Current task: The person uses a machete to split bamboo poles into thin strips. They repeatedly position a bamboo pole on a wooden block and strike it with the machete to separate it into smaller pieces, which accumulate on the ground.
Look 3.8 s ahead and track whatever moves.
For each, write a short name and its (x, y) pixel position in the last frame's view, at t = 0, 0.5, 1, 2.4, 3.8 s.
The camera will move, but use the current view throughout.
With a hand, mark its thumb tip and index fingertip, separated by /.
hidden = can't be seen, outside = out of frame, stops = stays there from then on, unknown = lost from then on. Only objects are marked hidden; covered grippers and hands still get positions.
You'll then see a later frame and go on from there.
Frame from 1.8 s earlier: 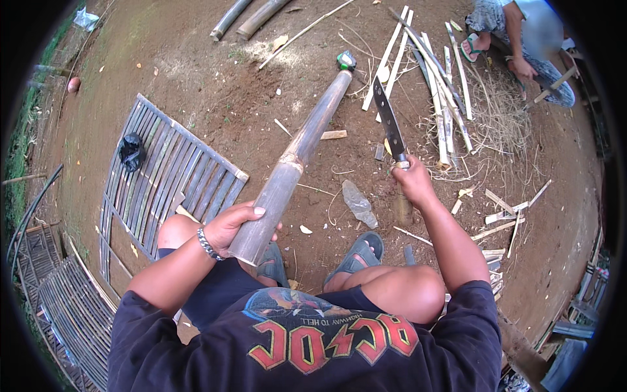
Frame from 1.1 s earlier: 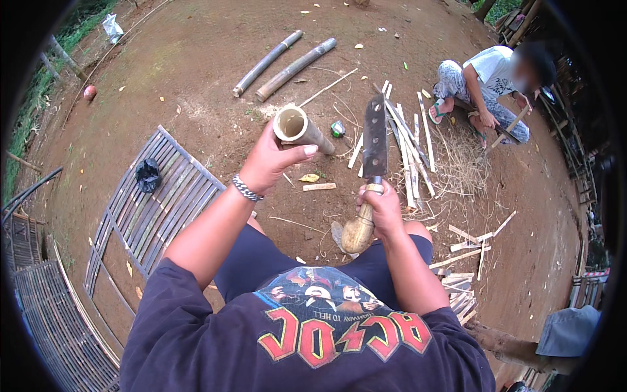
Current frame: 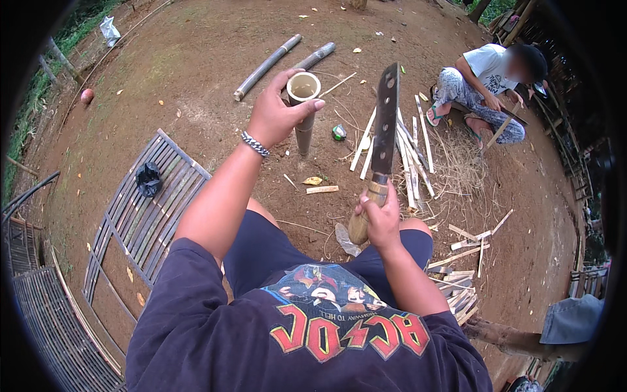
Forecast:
machete with perforated blade and wooden handle: (383, 147) (347, 135) (338, 144) (336, 172) (350, 172)
bamboo pole section: (304, 116) (317, 122) (317, 128) (339, 150) (340, 151)
left hand: (320, 103)/(304, 78) (313, 111)/(309, 111) (316, 120)/(310, 119) (323, 152)/(323, 138) (323, 155)/(324, 142)
right hand: (361, 199)/(369, 179) (338, 221)/(352, 181) (336, 228)/(350, 187) (342, 273)/(362, 221) (363, 273)/(371, 224)

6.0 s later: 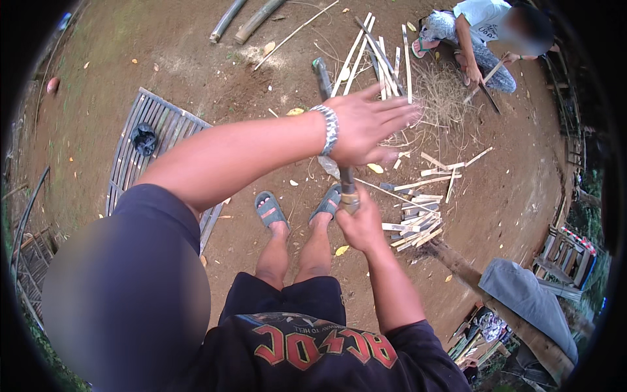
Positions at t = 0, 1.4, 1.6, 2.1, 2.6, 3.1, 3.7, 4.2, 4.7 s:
machete with perforated blade and wooden handle: (346, 174) (353, 158) (363, 153) (371, 139) (344, 132) (339, 134) (352, 113) (336, 82) (494, 79)
bamboo pole section: (331, 152) (322, 137) (329, 129) (337, 122) (327, 120) (322, 118) (332, 104) (303, 87) hidden
left hand: (396, 162)/(418, 121) (357, 114)/(371, 100) (347, 104)/(345, 95) (345, 83)/(356, 83) (306, 84)/(339, 73) (305, 89)/(339, 78) (254, 155)/(238, 136) (236, 249)/(229, 245) (246, 256)/(243, 252)
right hand: (341, 211)/(351, 184) (349, 207)/(354, 192) (361, 198)/(367, 184) (371, 187)/(377, 171) (358, 189)/(362, 171) (347, 187)/(351, 172) (332, 156)/(345, 138) (320, 127)/(330, 112) unknown

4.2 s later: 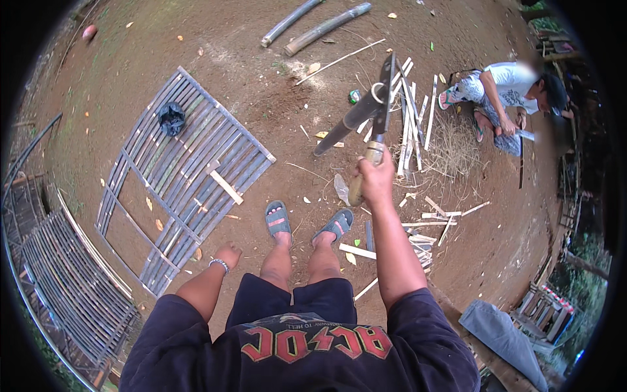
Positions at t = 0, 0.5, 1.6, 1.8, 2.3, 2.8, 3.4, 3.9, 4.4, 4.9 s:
machete with perforated blade and wooden handle: (380, 122) (510, 167) (353, 114) (347, 106) (357, 114) (501, 118) (347, 102) (428, 133) (343, 113) (387, 138)
bamboo pole section: (351, 120) hidden (330, 108) (327, 107) (337, 109) (412, 5) (319, 107) (372, 51) (327, 114) (362, 132)
left hand: (241, 252)/(233, 246) (248, 260)/(244, 255) (263, 249)/(259, 245) (296, 222)/(288, 205) (356, 182)/(342, 152) (460, 157)/(456, 124) (353, 169)/(341, 153) (412, 158)/(404, 135) (353, 172)/(342, 159) (380, 197)/(368, 182)
right hand: (359, 158)/(368, 147) (563, 185)/(559, 160) (339, 144)/(345, 137) (327, 138)/(336, 133) (336, 147)/(345, 142) (473, 114)/(483, 100) (339, 141)/(343, 131) (382, 155)/(388, 141) (330, 143)/(336, 138) (368, 165)/(372, 164)

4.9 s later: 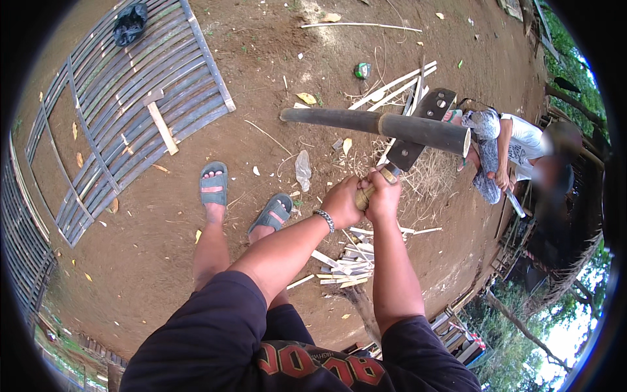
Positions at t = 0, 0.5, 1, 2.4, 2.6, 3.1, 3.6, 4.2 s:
machete with perforated blade and wooden handle: (409, 147) (412, 173) (408, 180) (372, 132) (357, 140) (215, 128) (253, 188) (311, 232)
bamboo pole section: (380, 123) (387, 146) (384, 152) (361, 107) (351, 124) (228, 119) (268, 186) (320, 187)
left hand: (366, 213)/(358, 189) (366, 224)/(362, 201) (359, 227)/(358, 205) (347, 210)/(340, 186) (324, 220)/(322, 191) (242, 212)/(236, 193) (262, 249)/(260, 232) (373, 273)/(380, 265)
right hand: (371, 170)/(375, 171) (379, 188)/(382, 188) (374, 193)/(377, 195) (337, 164)/(346, 160) (310, 184)/(323, 179) (202, 193)/(222, 176) (266, 236)/(272, 226) (296, 239)/(293, 230)

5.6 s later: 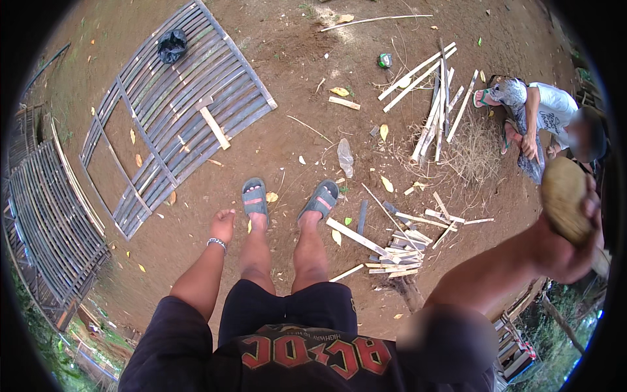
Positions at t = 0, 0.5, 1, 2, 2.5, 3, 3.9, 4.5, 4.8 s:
machete with perforated blade and wooden handle: (568, 201) (401, 113) (564, 215) (371, 88) (376, 74) (409, 108) (372, 185) (371, 197) (370, 192)
bamboo pole section: hidden (395, 94) (392, 87) (386, 73) (386, 53) (427, 109) (384, 140) stops
left hand: (232, 211)/(231, 212) (226, 231)/(225, 231) (219, 232)/(217, 231) (361, 147)/(344, 107) (369, 128)/(355, 105) (395, 165)/(388, 152) (279, 164)/(268, 157) (367, 127)/(370, 119) (363, 127)/(375, 119)
right hand: (593, 237)/(600, 213) (376, 148)/(382, 140) (598, 241)/(595, 207) (352, 102)/(351, 104) (360, 88)/(362, 84) (389, 130)/(392, 129) (357, 198)/(357, 199) (355, 222)/(362, 222) (358, 218)/(364, 216)

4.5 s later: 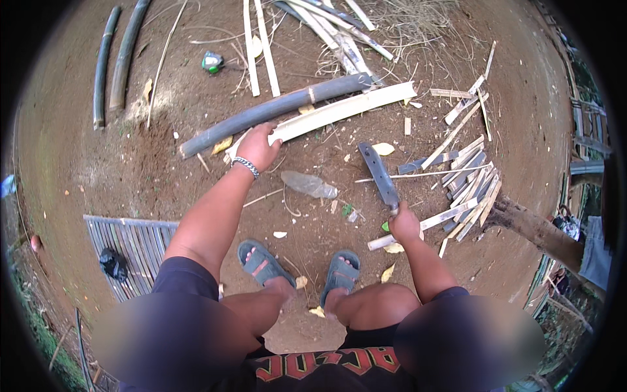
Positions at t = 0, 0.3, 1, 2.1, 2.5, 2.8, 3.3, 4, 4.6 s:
machete with perforated blade and wooden handle: (380, 179) (375, 174) (376, 173) (370, 117) (314, 141) (306, 171) (246, 297) outside outside
bamboo pole section: (323, 117) (321, 113) (276, 157) (144, 217) (140, 232) (139, 291) (160, 330) (229, 349) (240, 343)
left hand: (279, 140)/(272, 127) (284, 138)/(284, 114) (329, 155)/(329, 142) (139, 241)/(127, 232) (136, 257)/(112, 235) (96, 313)/(77, 287) (136, 368)/(131, 354) (254, 391)/outside (270, 385)/outside
right hand: (392, 222)/(400, 212) (392, 213)/(397, 202) (389, 215)/(396, 202) (394, 159)/(396, 144) (317, 183)/(321, 167) (318, 216)/(316, 197) (342, 348)/(327, 331) (346, 387)/outside (359, 389)/outside

